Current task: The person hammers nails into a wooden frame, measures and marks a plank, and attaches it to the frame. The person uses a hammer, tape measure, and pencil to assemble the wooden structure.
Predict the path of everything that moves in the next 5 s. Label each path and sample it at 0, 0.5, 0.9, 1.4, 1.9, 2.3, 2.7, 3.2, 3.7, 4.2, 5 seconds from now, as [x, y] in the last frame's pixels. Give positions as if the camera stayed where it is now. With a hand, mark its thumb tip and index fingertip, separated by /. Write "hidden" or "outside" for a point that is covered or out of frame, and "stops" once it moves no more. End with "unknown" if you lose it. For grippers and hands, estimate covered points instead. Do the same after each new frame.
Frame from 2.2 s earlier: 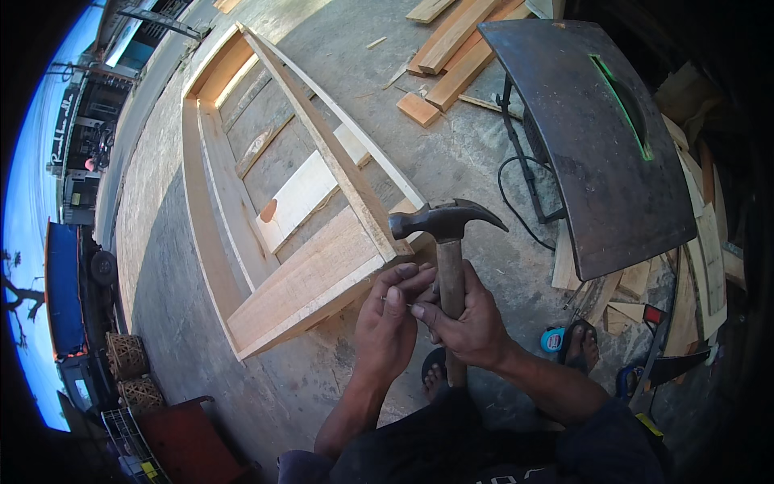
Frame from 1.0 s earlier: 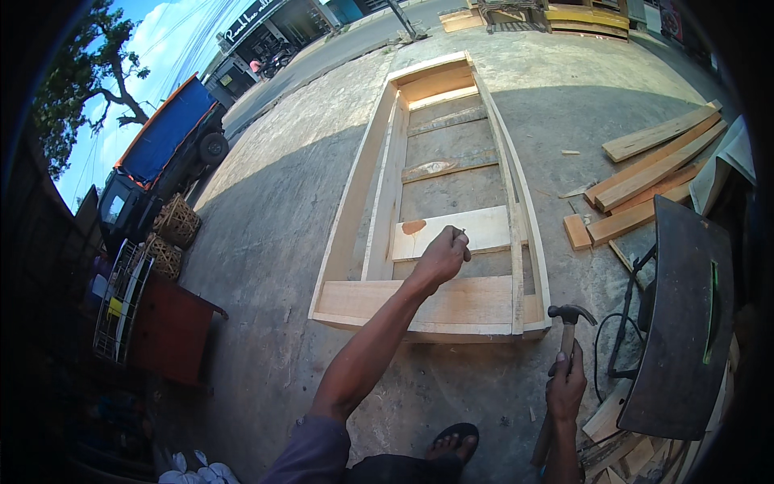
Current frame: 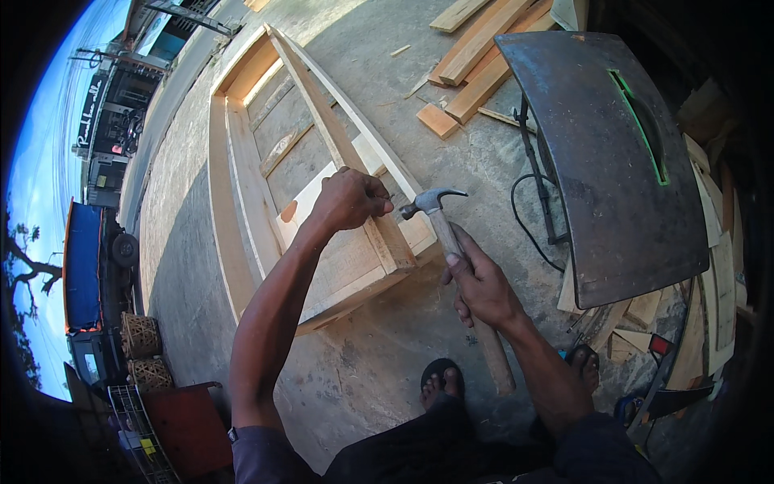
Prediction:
claw hammer with wooden handle: [463, 276] [478, 239] [467, 263] [401, 252] [463, 267] [464, 263] [459, 267] [477, 264] [482, 264] [469, 268] [452, 275]
metal nail: [391, 197] [388, 204] [369, 222] [369, 222] [369, 222] [369, 222] [369, 222] [369, 222] [369, 222] [369, 222] hidden
left hand: [387, 209]/[383, 202] [386, 213]/[382, 209] [339, 219]/[336, 223] [336, 220]/[335, 250] [335, 222]/[334, 251] [333, 224]/[332, 252] [331, 228]/[330, 254] [324, 234]/[326, 261] [322, 238]/[324, 264] [321, 239]/[326, 264] [350, 315]/[331, 249]
right hand: [454, 254]/[453, 224] [463, 218]/[465, 192] [459, 243]/[459, 217] [406, 265]/[394, 223] [454, 239]/[453, 221] [446, 249]/[446, 230] [451, 243]/[452, 223] [462, 240]/[463, 223] [454, 241]/[457, 226] [421, 270]/[422, 255] [443, 240]/[442, 235]

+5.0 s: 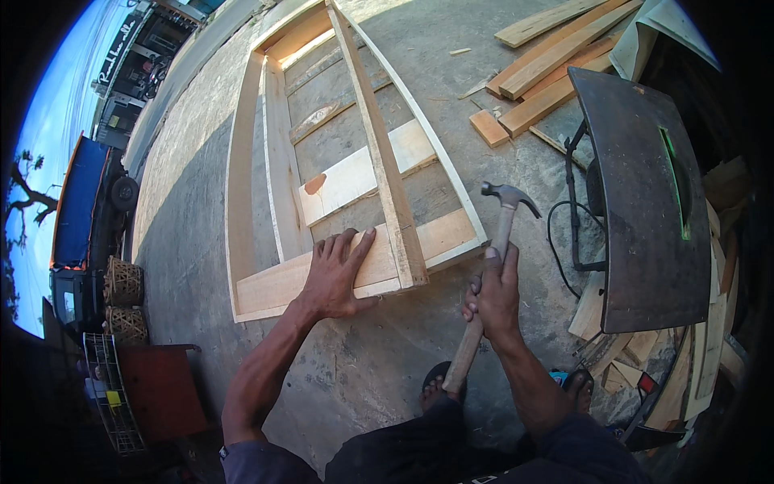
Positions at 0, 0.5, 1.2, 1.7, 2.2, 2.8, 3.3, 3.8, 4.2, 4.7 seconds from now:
claw hammer with wooden handle: [486, 281] [514, 275] [498, 271] [475, 274] [514, 324] [524, 324] stops
yellow can: hidden hidden hidden hidden outside outside [590, 475] [591, 459] stops
left hand: [373, 303]/[369, 231] [376, 299]/[374, 228] [384, 296]/[381, 223] [387, 296]/[382, 222] [376, 264]/[366, 209] [386, 181]/[362, 180] [386, 176]/[361, 193] [391, 170]/[370, 186] [402, 184]/[376, 204] [395, 178]/[368, 196]
right hand: [494, 245]/[490, 240] [505, 245]/[501, 240] [481, 255]/[478, 256] [459, 266]/[460, 266] [519, 336]/[526, 325] outside [595, 462]/[599, 459] [583, 453]/[592, 455] [582, 457]/[582, 458] [584, 453]/[587, 450]

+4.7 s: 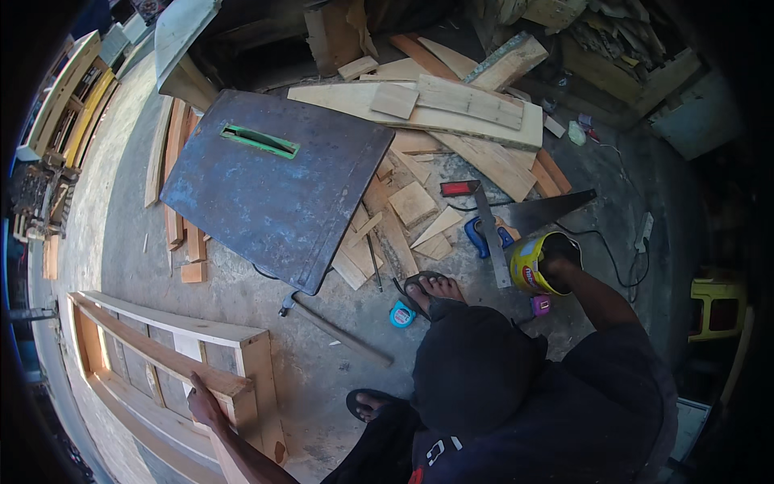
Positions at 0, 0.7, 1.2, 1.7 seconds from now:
right hand: [535, 267]/[535, 260] [596, 232]/[595, 237] [531, 259]/[534, 253] [535, 259]/[539, 254]

